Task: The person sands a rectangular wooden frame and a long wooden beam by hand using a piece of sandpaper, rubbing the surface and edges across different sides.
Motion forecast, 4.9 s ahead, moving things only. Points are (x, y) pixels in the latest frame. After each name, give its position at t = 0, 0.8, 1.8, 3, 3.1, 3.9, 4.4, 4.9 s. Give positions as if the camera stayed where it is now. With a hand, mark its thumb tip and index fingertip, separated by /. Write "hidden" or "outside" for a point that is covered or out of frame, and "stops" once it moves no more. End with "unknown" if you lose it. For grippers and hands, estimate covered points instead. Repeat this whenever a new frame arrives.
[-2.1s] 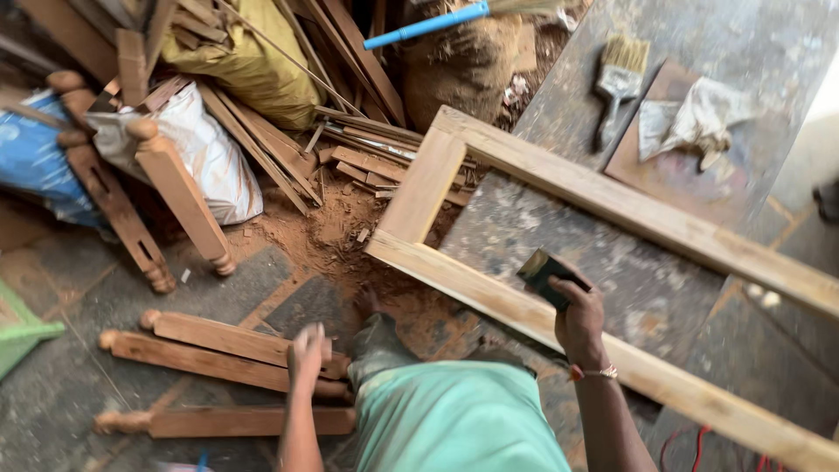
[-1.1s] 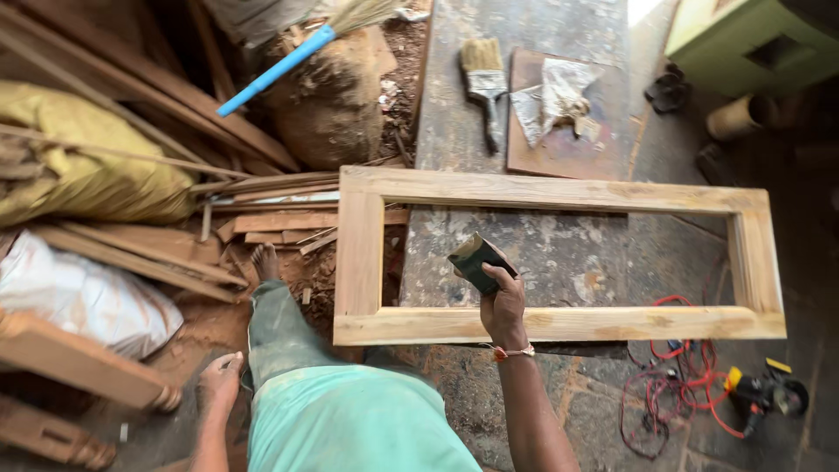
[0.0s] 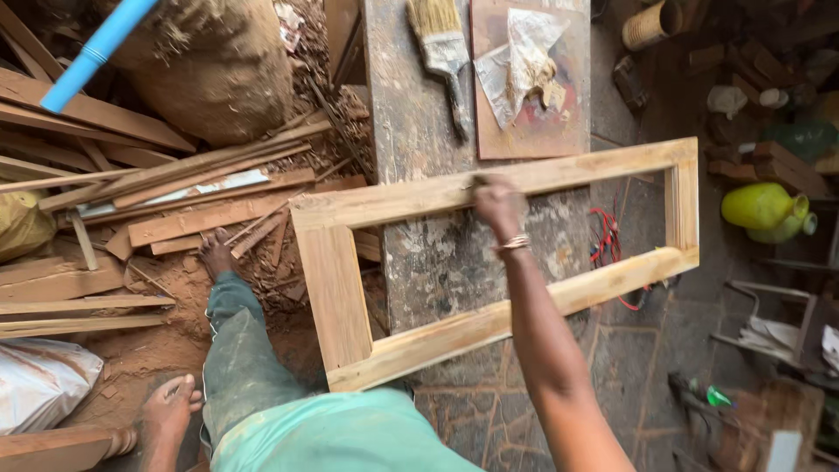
dark rectangular piece of sandpaper: (482, 185) (506, 192) (338, 242) (325, 230) (332, 225) (339, 235) (364, 239) (339, 263)
left hand: (191, 371)/(191, 374) (178, 376)/(180, 377) (347, 337)/(328, 319) (362, 339)/(338, 325) (363, 338)/(338, 325) (366, 342)/(342, 332) (360, 342)/(337, 325) (361, 337)/(339, 322)
right hand: (491, 187)/(478, 187) (504, 198)/(485, 188) (365, 252)/(350, 240) (341, 239)/(313, 221) (341, 237)/(315, 224) (353, 248)/(328, 230) (374, 239)/(355, 235) (354, 259)/(332, 249)

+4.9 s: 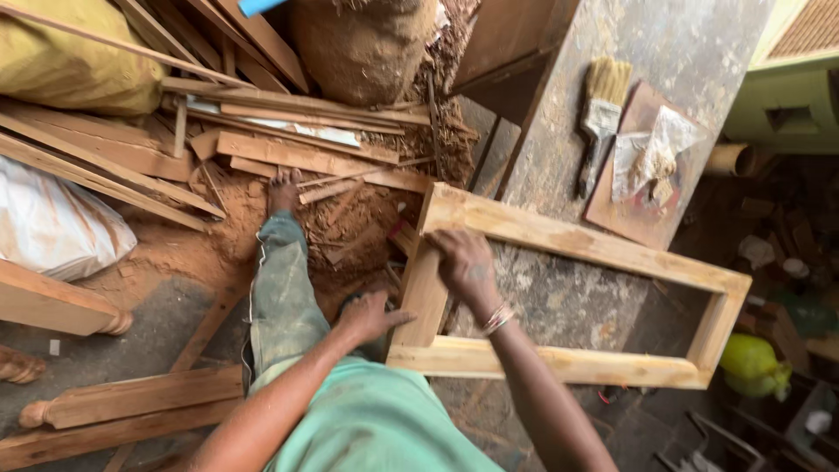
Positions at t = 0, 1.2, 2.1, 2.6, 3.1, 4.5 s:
dark rectangular piece of sandpaper: (434, 241) (485, 220) (457, 225) (458, 217) (444, 204) (525, 218)
left hand: (416, 314)/(392, 291) (408, 309)/(383, 288) (402, 303)/(373, 284) (401, 300)/(371, 281) (400, 303)/(372, 288) (399, 303)/(370, 292)
right hand: (449, 244)/(435, 227) (476, 221)/(467, 199) (457, 228)/(452, 214) (476, 243)/(471, 212) (445, 204)/(445, 202) (531, 226)/(520, 215)

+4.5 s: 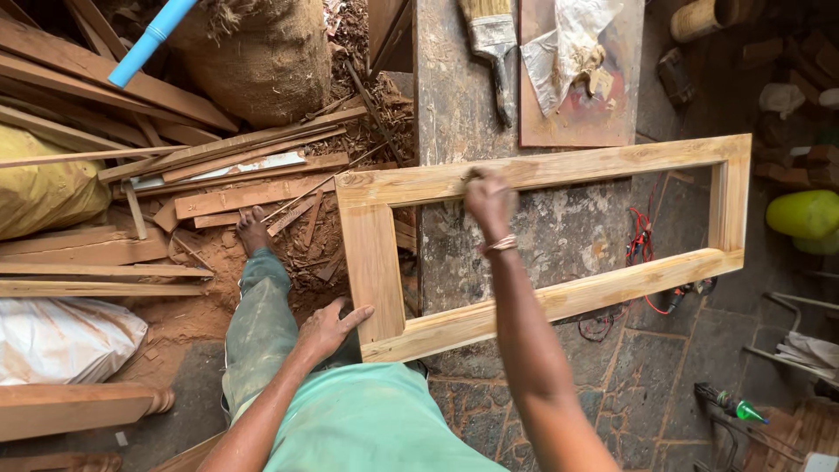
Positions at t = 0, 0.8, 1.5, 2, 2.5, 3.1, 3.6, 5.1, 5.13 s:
dark rectangular piece of sandpaper: (477, 180) (391, 199) (413, 296) (432, 381) (429, 382) (406, 359) (403, 353) (405, 360) (398, 356)
left hand: (371, 309)/(350, 307) (373, 316)/(355, 298) (241, 258)/(231, 256) (341, 122)/(354, 131) (350, 137)/(335, 150) (352, 178)/(357, 182) (346, 194)/(358, 188) (78, 273)/(67, 283) (80, 294)/(66, 305)
right hand: (485, 186)/(472, 178) (400, 206)/(384, 185) (417, 306)/(416, 278) (432, 387)/(435, 358) (431, 386)/(436, 361) (408, 359)/(415, 337) (403, 352)/(415, 332) (399, 369)/(403, 346) (395, 367)/(398, 344)

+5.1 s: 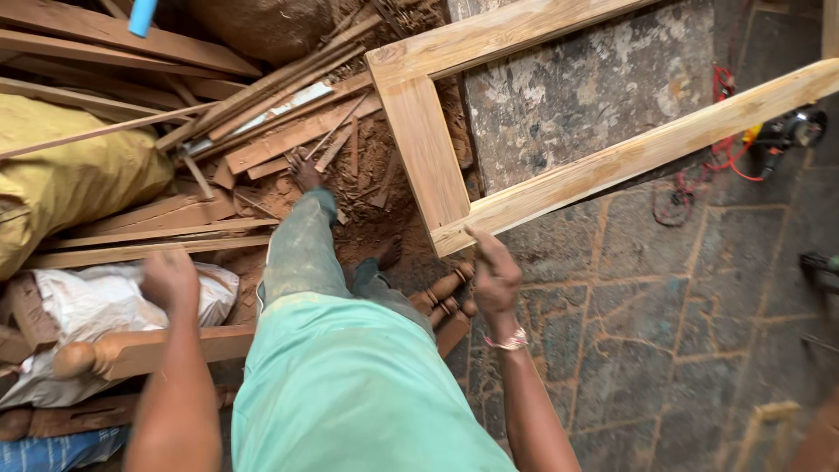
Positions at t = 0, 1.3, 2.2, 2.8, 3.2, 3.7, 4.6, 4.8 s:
dark rectangular piece of sandpaper: (477, 241) (459, 233) (448, 209) (556, 209) (539, 219) (501, 233) (474, 222) (463, 238)
left hand: (183, 244)/(175, 257) (233, 275)/(233, 281) (239, 261)/(236, 266) (237, 259)/(235, 264) (235, 263)/(232, 268) (244, 252)/(242, 257) (234, 261)/(232, 266) (234, 259)/(232, 263)
right hand: (476, 253)/(475, 230) (460, 238)/(447, 224) (447, 217)/(444, 213) (546, 215)/(542, 196) (535, 222)/(522, 220) (498, 227)/(485, 220) (486, 225)/(472, 223) (472, 250)/(454, 233)

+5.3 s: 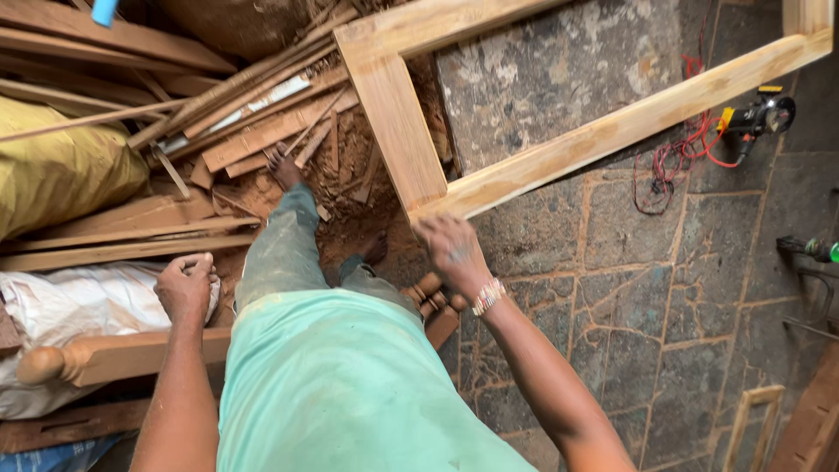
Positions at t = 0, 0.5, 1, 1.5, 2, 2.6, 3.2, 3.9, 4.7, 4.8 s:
dark rectangular piece of sandpaper: (425, 227) (426, 215) (434, 217) (419, 212) (425, 224) (450, 212) (463, 221) (491, 262) (530, 310) (535, 305)
left hand: (207, 256)/(205, 262) (208, 254)/(207, 259) (208, 256)/(207, 262) (208, 257)/(209, 264) (208, 257)/(208, 262) (208, 258)/(207, 264) (203, 253)/(202, 259) (218, 231)/(215, 241) (250, 160)/(246, 175) (257, 138)/(249, 149)
right hand: (429, 233)/(416, 221) (429, 232)/(415, 215) (439, 223)/(428, 227) (418, 239)/(412, 210) (434, 236)/(415, 211) (444, 222)/(434, 211) (464, 229)/(451, 211) (487, 272)/(486, 247) (533, 313)/(536, 295) (539, 309)/(539, 291)

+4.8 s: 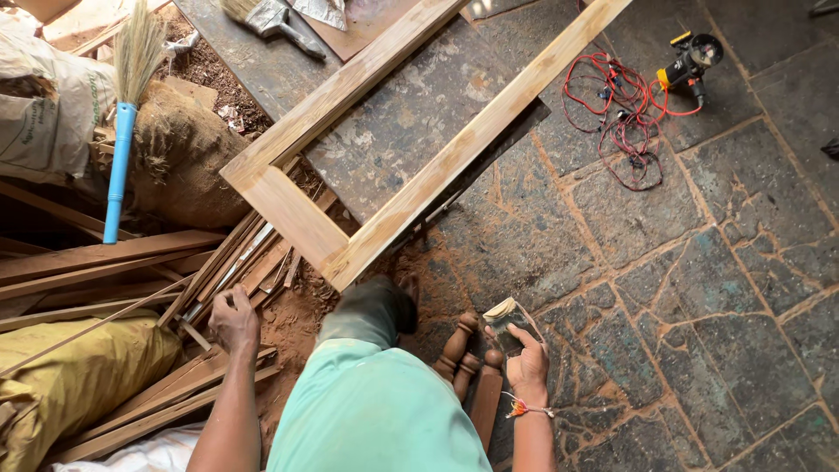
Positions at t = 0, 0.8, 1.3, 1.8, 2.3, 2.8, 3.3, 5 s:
dark rectangular piece of sandpaper: (510, 324) (431, 190) (444, 187) (469, 167) (452, 178) (460, 178) (446, 183) (560, 195)
left hand: (236, 287)/(236, 298) (243, 241)/(267, 256) (244, 243)/(267, 259) (243, 245)/(265, 260) (241, 241)/(264, 257) (241, 241)/(262, 257) (241, 247)/(264, 261) (484, 89)/(489, 57)
right hand: (512, 325)/(509, 309) (444, 209)/(421, 199) (459, 205)/(435, 194) (469, 172)/(466, 183) (454, 185)/(440, 187) (470, 185)/(451, 182) (453, 183)/(450, 192) (563, 199)/(552, 187)

